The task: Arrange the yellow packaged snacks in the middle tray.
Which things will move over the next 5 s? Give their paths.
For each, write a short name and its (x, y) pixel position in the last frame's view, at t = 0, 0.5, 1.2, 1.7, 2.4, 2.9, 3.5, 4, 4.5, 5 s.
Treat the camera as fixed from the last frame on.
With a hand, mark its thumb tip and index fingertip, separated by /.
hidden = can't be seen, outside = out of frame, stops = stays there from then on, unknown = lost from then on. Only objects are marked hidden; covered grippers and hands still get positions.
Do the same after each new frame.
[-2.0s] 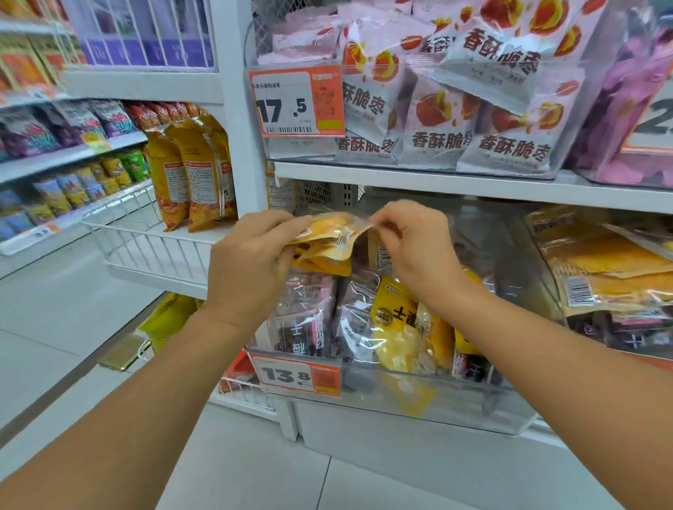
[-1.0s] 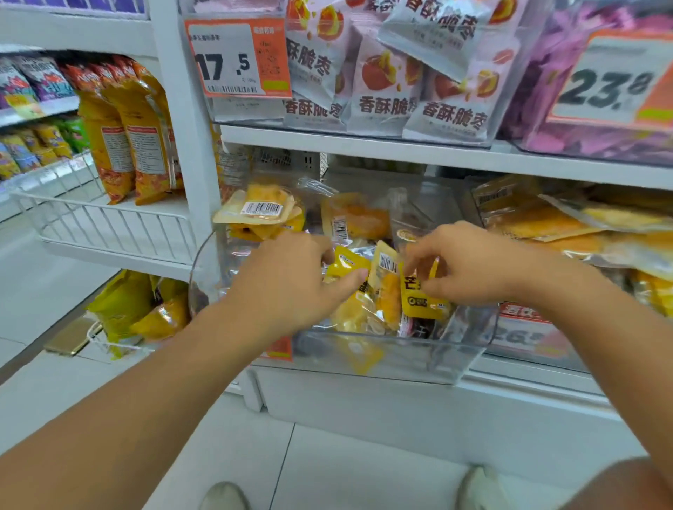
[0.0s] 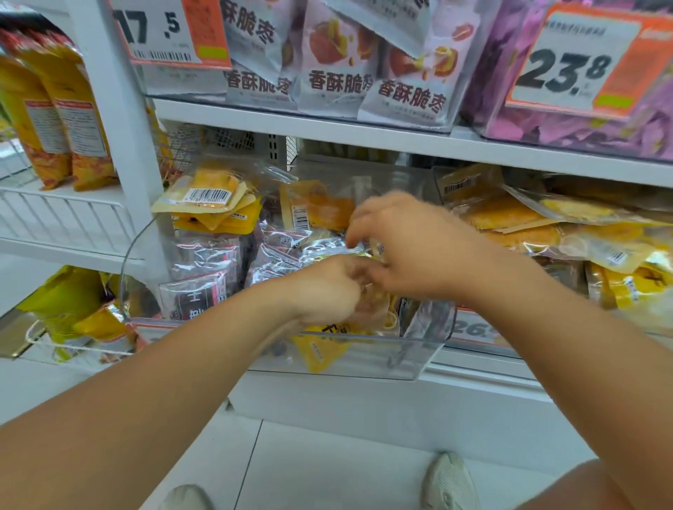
bright yellow dried mango packet: (334, 278) (327, 292) (365, 252) (327, 301) (327, 301) (310, 317) (329, 299) (314, 326) stops
dark dried bayberry packet: hidden hidden (381, 285) (310, 233) (262, 248) (226, 225) (215, 233) (230, 233) hidden hidden
dark dried bayberry packet: hidden hidden hidden hidden (313, 242) (234, 271) (224, 282) (239, 288) (273, 289) (269, 294)
left hand: (359, 304)/(392, 293) (325, 311)/(304, 294) (369, 235)/(370, 265) (303, 220)/(301, 222) (253, 221)/(273, 220) (257, 227)/(243, 224) (251, 236)/(239, 233) (258, 245)/(251, 241) (296, 268)/(277, 248) (282, 306)/(291, 229)
right hand: (356, 278)/(354, 258) (402, 318)/(382, 311) (393, 299)/(376, 279) (381, 308)/(366, 294) (329, 220)/(332, 228) (308, 284)/(296, 285) (378, 293)/(385, 299) (295, 301)/(316, 296) (304, 268)/(318, 274) (287, 293)/(301, 272)

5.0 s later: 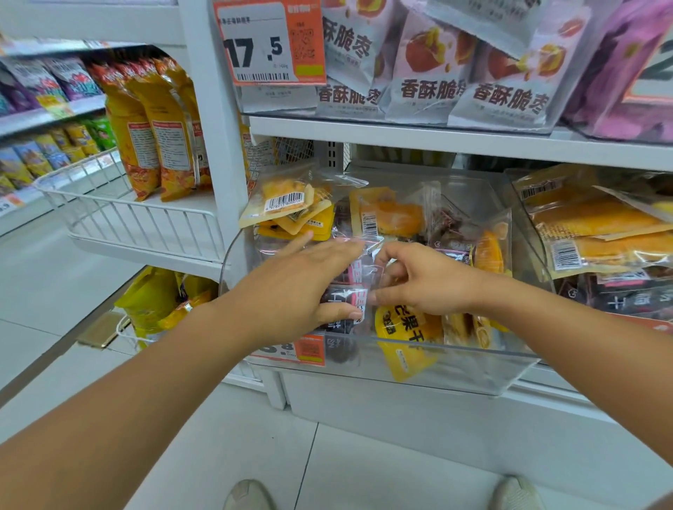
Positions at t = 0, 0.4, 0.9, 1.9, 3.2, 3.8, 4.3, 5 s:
left hand: (365, 312)/(371, 235) (361, 310)/(360, 246) (373, 314)/(362, 241) (279, 316)/(293, 254) (374, 318)/(366, 265) (310, 292)/(336, 277) (331, 283)/(343, 280) (356, 252)/(352, 269)
right hand: (365, 299)/(376, 278) (369, 275)/(376, 278) (379, 271)/(385, 255) (395, 261)/(388, 272) (386, 290)/(385, 275) (365, 265)/(374, 270) (357, 280)/(352, 284) (364, 252)/(352, 242)

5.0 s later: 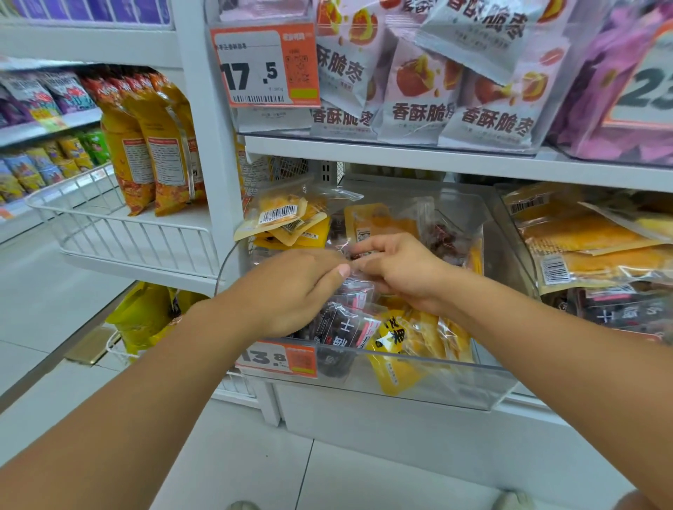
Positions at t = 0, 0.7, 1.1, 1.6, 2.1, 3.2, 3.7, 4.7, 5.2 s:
orange-yellow dried mango packet: (379, 222) (379, 222) (379, 222) (392, 253) (424, 327) stops
dark dried bayberry packet: hidden hidden hidden hidden hidden (397, 244) (286, 262) (268, 308) (273, 302)
left hand: (351, 269)/(347, 285) (361, 260)/(363, 252) (378, 278)/(367, 269) (374, 275)/(361, 269) (376, 276)/(365, 258) (316, 300)/(302, 278) (243, 281)/(270, 262) (263, 276)/(264, 275) (267, 292)/(267, 306)
right hand: (358, 267)/(347, 257) (379, 302)/(368, 258) (433, 285)/(443, 288) (407, 261)/(414, 258) (385, 272)/(413, 281) (411, 247)/(421, 255) (305, 245)/(301, 238) (264, 326)/(299, 315) (266, 296)/(281, 289)

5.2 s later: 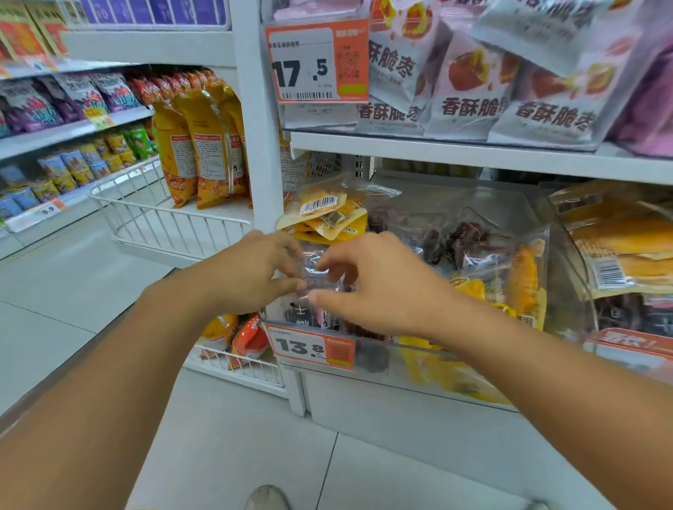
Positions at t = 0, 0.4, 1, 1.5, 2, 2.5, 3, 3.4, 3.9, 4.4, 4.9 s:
left hand: (306, 285)/(306, 298) (418, 311)/(393, 266) (396, 329)/(380, 266) (391, 330)/(377, 269) (424, 290)/(396, 263) (418, 306)/(379, 278) (399, 337)/(377, 276) (394, 339)/(373, 282) (398, 340)/(383, 276) (397, 336)/(383, 271) (397, 338)/(379, 276)
right hand: (309, 288)/(322, 282) (391, 243)/(388, 248) (384, 257)/(381, 261) (384, 290)/(380, 279) (405, 286)/(391, 265) (400, 281)/(396, 262) (400, 317)/(388, 278) (400, 293)/(396, 271) (400, 258)/(397, 249) (368, 247)/(383, 244) (386, 285)/(400, 269)

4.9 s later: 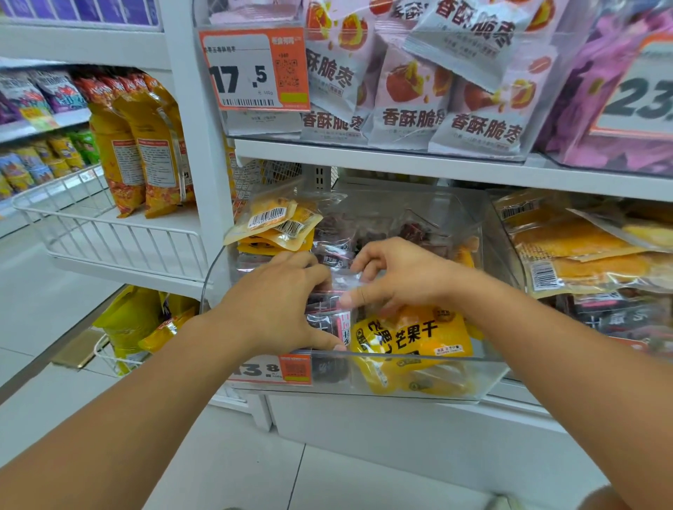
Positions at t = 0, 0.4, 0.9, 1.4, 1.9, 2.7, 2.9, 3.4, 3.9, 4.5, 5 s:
orange-yellow dried mango packet: (429, 332) (429, 332) (429, 332) (429, 332) (429, 332) (429, 332) (429, 332) (429, 332) (393, 318) (419, 325) (437, 304)
dark dried bayberry packet: hidden (379, 261) (348, 285) (338, 282) (338, 282) (338, 282) hidden hidden hidden hidden hidden
dark dried bayberry packet: hidden hidden hidden (390, 247) (377, 250) (338, 254) (333, 265) (331, 267) (338, 254) (338, 254) hidden
left hand: (350, 348)/(333, 285) (348, 333)/(324, 279) (338, 348)/(325, 289) (338, 335)/(340, 251) (342, 329)/(340, 245) (322, 337)/(320, 268) (322, 331)/(319, 265) (326, 325)/(322, 272) (383, 319)/(369, 283) (336, 326)/(365, 284) (371, 350)/(366, 261)
right hand: (338, 295)/(354, 277) (384, 260)/(387, 253) (354, 291)/(353, 275) (402, 237)/(413, 232) (400, 245)/(386, 242) (349, 244)/(368, 251) (312, 301)/(331, 242) (330, 280)/(352, 253) (400, 330)/(417, 301) (396, 325)/(432, 298) (450, 308)/(483, 293)

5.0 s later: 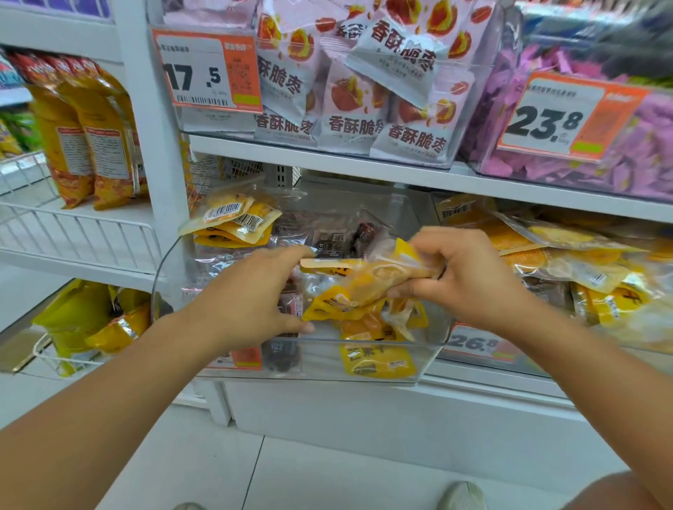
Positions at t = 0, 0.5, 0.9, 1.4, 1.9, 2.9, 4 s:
orange-yellow dried mango packet: (357, 284) (378, 259) (372, 254) (357, 292) (387, 292) (378, 303) (391, 304)
left hand: (319, 334)/(317, 254) (365, 285)/(358, 263) (314, 260)/(343, 239) (305, 296)/(326, 278) (357, 299)/(321, 246) (378, 322)/(358, 272) (404, 333)/(389, 270)
right hand: (386, 294)/(411, 280) (399, 279)/(407, 265) (383, 268)/(401, 258) (371, 308)/(404, 302) (411, 284)/(427, 273) (380, 246)/(388, 234) (410, 230)/(398, 228)

